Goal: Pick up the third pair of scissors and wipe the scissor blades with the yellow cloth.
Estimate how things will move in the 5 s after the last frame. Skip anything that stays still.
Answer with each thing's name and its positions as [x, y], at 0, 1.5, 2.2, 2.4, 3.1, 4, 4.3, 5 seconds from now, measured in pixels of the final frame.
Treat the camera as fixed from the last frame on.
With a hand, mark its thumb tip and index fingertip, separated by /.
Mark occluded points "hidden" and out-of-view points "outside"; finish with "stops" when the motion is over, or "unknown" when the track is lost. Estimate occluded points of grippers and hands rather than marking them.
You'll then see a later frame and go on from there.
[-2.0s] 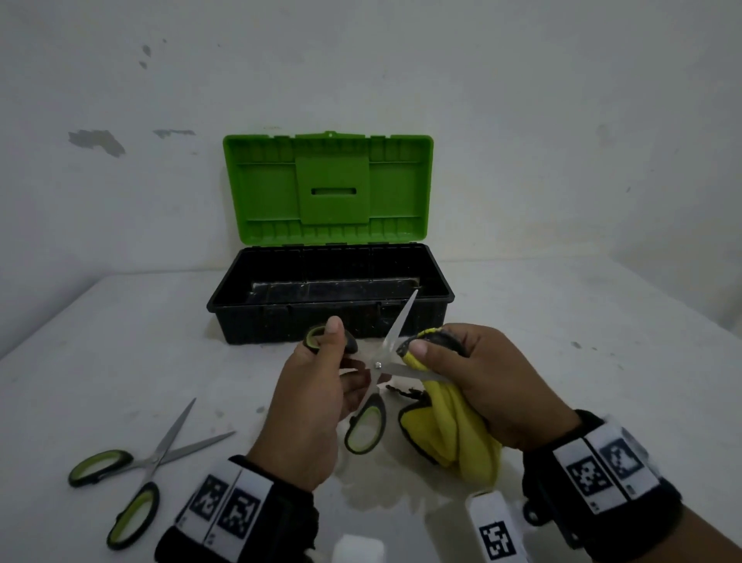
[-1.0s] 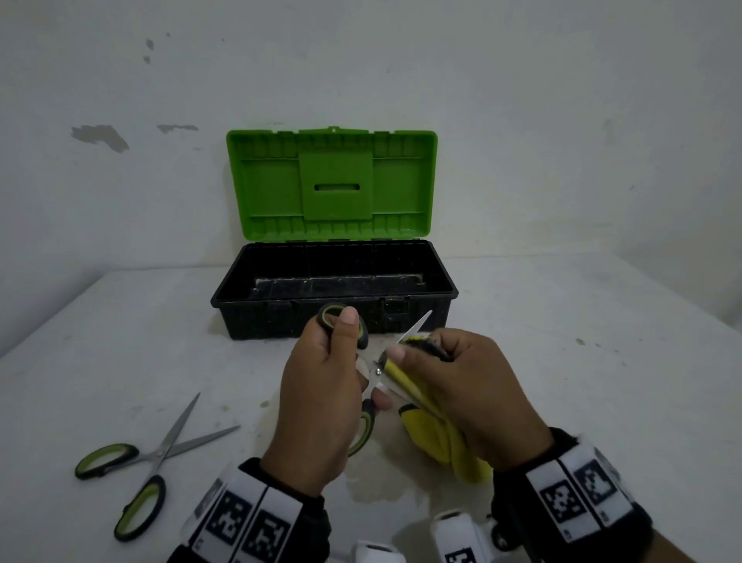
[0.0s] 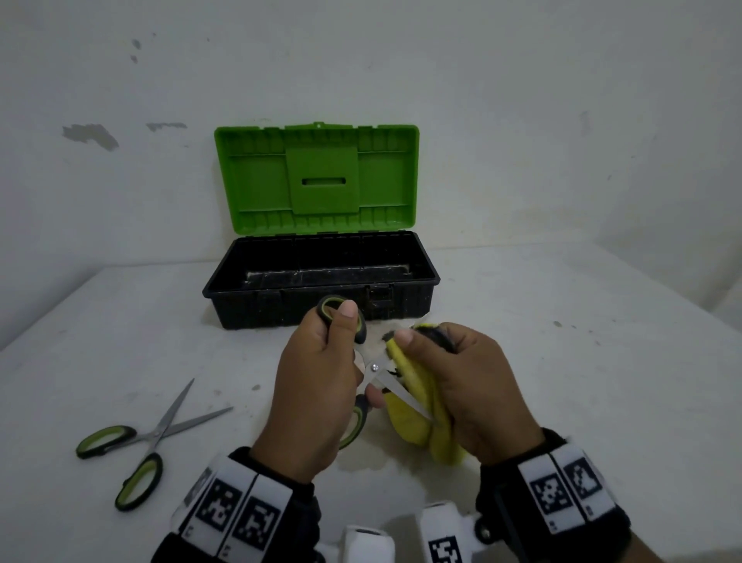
green and black handled scissors: [374, 368] [345, 318] [344, 307] [354, 320] [353, 324] [355, 350] [356, 349] [352, 354]
yellow and grey cloth: [422, 406] [387, 378] [393, 380] [406, 375] [426, 375] [416, 385] [408, 389] [405, 395]
left hand: [349, 302]/[364, 335] [348, 285]/[350, 308] [355, 296]/[351, 305] [354, 294]/[349, 308] [351, 300]/[348, 312] [333, 296]/[347, 322] [335, 298]/[349, 325] [338, 302]/[347, 333]
right hand: [395, 333]/[398, 347] [360, 305]/[368, 337] [361, 304]/[370, 336] [383, 287]/[391, 321] [409, 272]/[413, 306] [389, 306]/[400, 332] [379, 315]/[402, 343] [373, 322]/[393, 346]

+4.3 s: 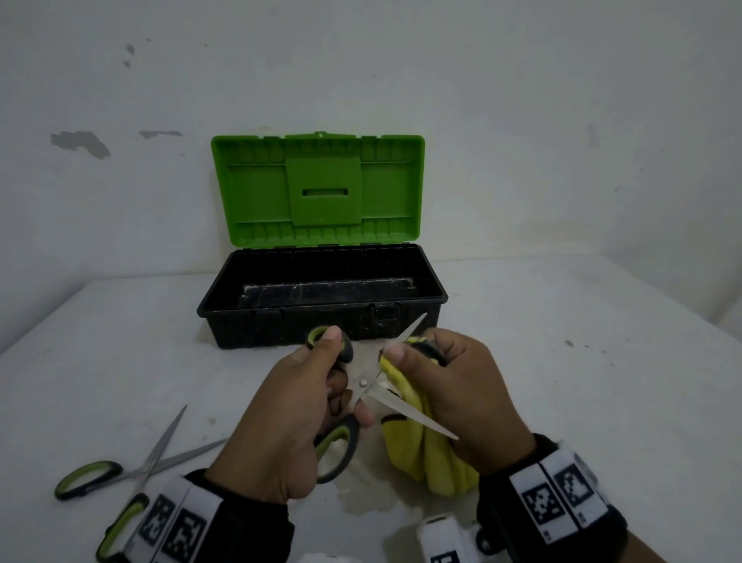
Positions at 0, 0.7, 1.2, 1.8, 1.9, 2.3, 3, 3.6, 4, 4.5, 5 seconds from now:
green and black handled scissors: [363, 383] [359, 389] [367, 416] [337, 383] [337, 382] [355, 373] [362, 407] [344, 390] [355, 378] [359, 388] [374, 398]
yellow and grey cloth: [422, 432] [419, 438] [454, 397] [381, 418] [382, 421] [386, 438] [400, 451] [443, 407] [405, 403] [388, 447] [399, 456]
left hand: [341, 327]/[355, 356] [343, 331]/[353, 366] [351, 351]/[356, 395] [335, 326]/[342, 361] [339, 325]/[344, 360] [364, 337]/[362, 361] [357, 341]/[357, 364] [312, 319]/[326, 351] [303, 318]/[329, 344] [309, 330]/[332, 360] [328, 342]/[346, 375]
right hand: [390, 349]/[414, 377] [383, 357]/[404, 380] [448, 286]/[484, 327] [383, 371]/[393, 396] [381, 393]/[398, 395] [359, 407]/[359, 396] [371, 405]/[371, 405] [458, 332]/[445, 353] [425, 345]/[403, 361] [372, 390]/[373, 408] [386, 395]/[383, 413]

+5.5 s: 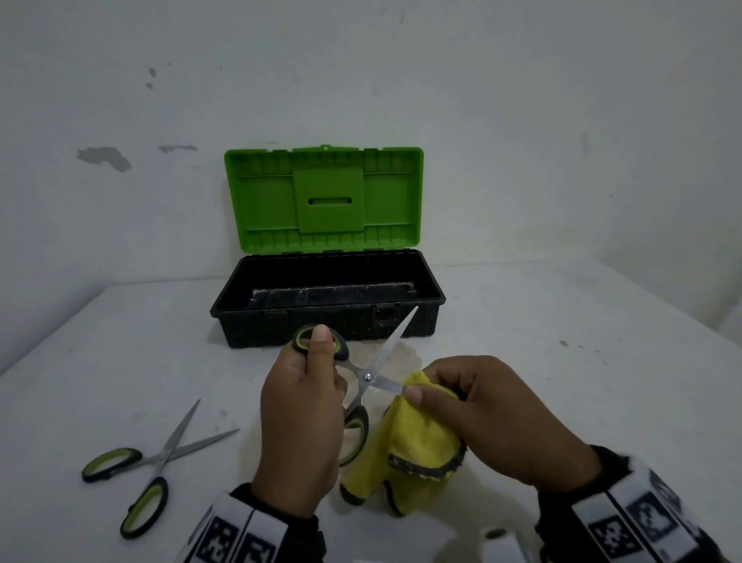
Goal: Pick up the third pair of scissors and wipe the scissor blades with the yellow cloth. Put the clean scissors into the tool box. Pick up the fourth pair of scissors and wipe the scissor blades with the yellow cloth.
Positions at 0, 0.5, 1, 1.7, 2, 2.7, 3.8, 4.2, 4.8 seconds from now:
green and black handled scissors: [368, 377] [317, 352] [340, 329] [357, 333] [356, 331] hidden hidden hidden hidden
yellow and grey cloth: [412, 447] [471, 400] [482, 386] stops
left hand: [317, 327]/[338, 361] [261, 323]/[288, 336] [295, 326]/[319, 328] [337, 378]/[336, 360] [345, 377]/[339, 366] unknown
right hand: [412, 387]/[416, 411] [468, 332]/[490, 354] [365, 364]/[371, 383] [371, 368]/[377, 381] [362, 371]/[370, 382] unknown

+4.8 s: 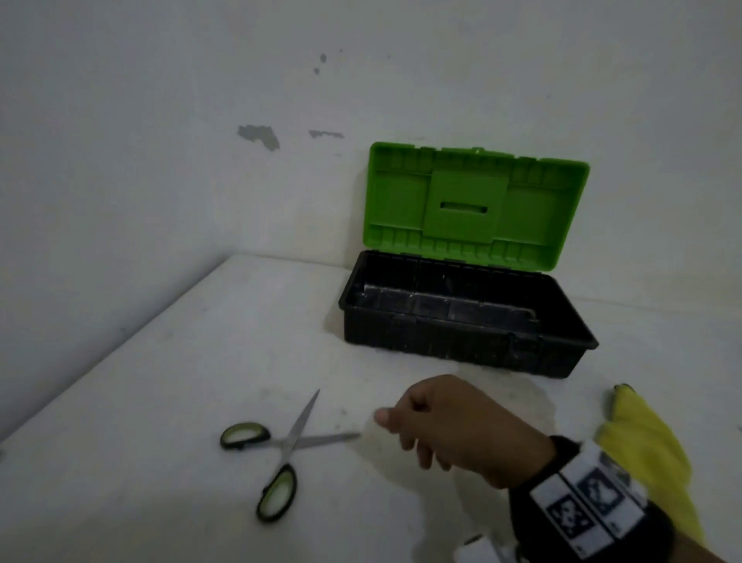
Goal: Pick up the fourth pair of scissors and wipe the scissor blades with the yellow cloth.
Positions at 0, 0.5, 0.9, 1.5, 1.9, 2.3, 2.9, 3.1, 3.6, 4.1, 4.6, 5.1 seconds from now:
green and black handled scissors: [288, 443] [288, 443] [320, 442] [409, 437] [536, 431] [543, 420] [549, 422] [559, 418] [581, 428] [590, 438] [578, 442] [583, 443]
yellow and grey cloth: [647, 459] [647, 459] [647, 459] [647, 459] [647, 459] [647, 459] [626, 465] [654, 474] [611, 557] outside outside [615, 561]

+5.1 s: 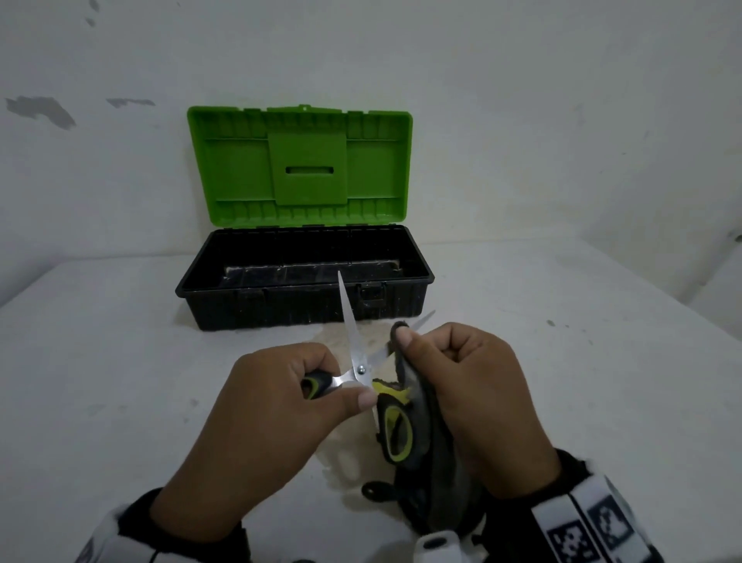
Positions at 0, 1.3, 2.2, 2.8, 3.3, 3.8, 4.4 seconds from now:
green and black handled scissors: [362, 369] [365, 391] [377, 377] [368, 380] [364, 381] [373, 390] [369, 391]
yellow and grey cloth: [431, 459] [462, 438] [437, 466] [445, 461] [456, 440] [467, 489] [465, 458]
left hand: [381, 392]/[340, 402] [385, 412]/[339, 427] [395, 409]/[361, 413] [381, 412]/[346, 421] [383, 420]/[349, 428] [398, 424]/[359, 428] [390, 424]/[360, 430]
right hand: [399, 329]/[411, 368] [453, 307]/[461, 356] [403, 334]/[420, 384] [409, 330]/[427, 381] [439, 303]/[456, 354] [382, 382]/[405, 401] [410, 340]/[428, 373]

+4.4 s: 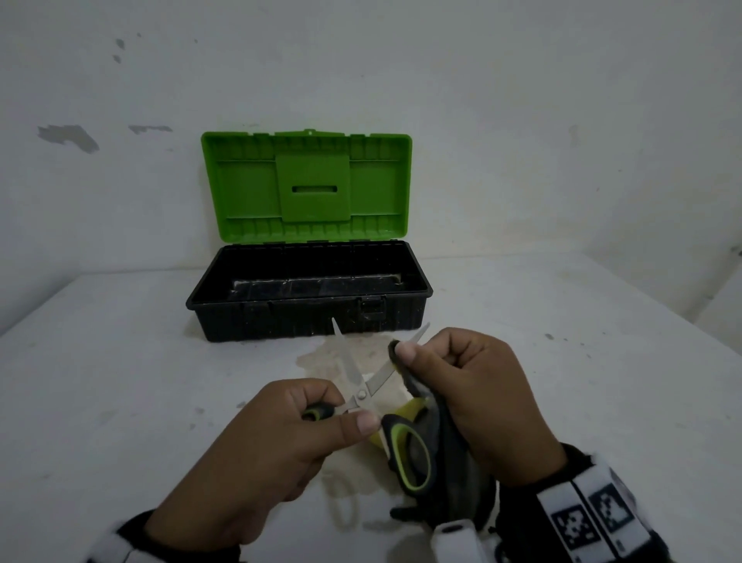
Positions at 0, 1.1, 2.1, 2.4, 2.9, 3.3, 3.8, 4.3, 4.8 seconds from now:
green and black handled scissors: [362, 395] [366, 386] [365, 337] [344, 343] [368, 362] [348, 356] [355, 366] [342, 360] [340, 367]
yellow and grey cloth: [450, 459] [466, 414] [388, 460] [418, 477] [464, 405] [422, 440] [420, 430] [407, 437] [427, 414]
left hand: [380, 425]/[353, 432] [382, 415]/[348, 421] [330, 319]/[366, 331] [307, 316]/[346, 335] [338, 319]/[361, 361] [334, 319]/[349, 361] [334, 320]/[344, 364] [323, 316]/[333, 360] [317, 321]/[326, 368]
right hand: [401, 348]/[419, 380] [446, 294]/[463, 341] [346, 389]/[357, 412] [375, 422]/[400, 432] [408, 331]/[432, 348] [360, 349]/[384, 371] [376, 330]/[401, 364] [355, 341]/[375, 374] [395, 307]/[417, 347]

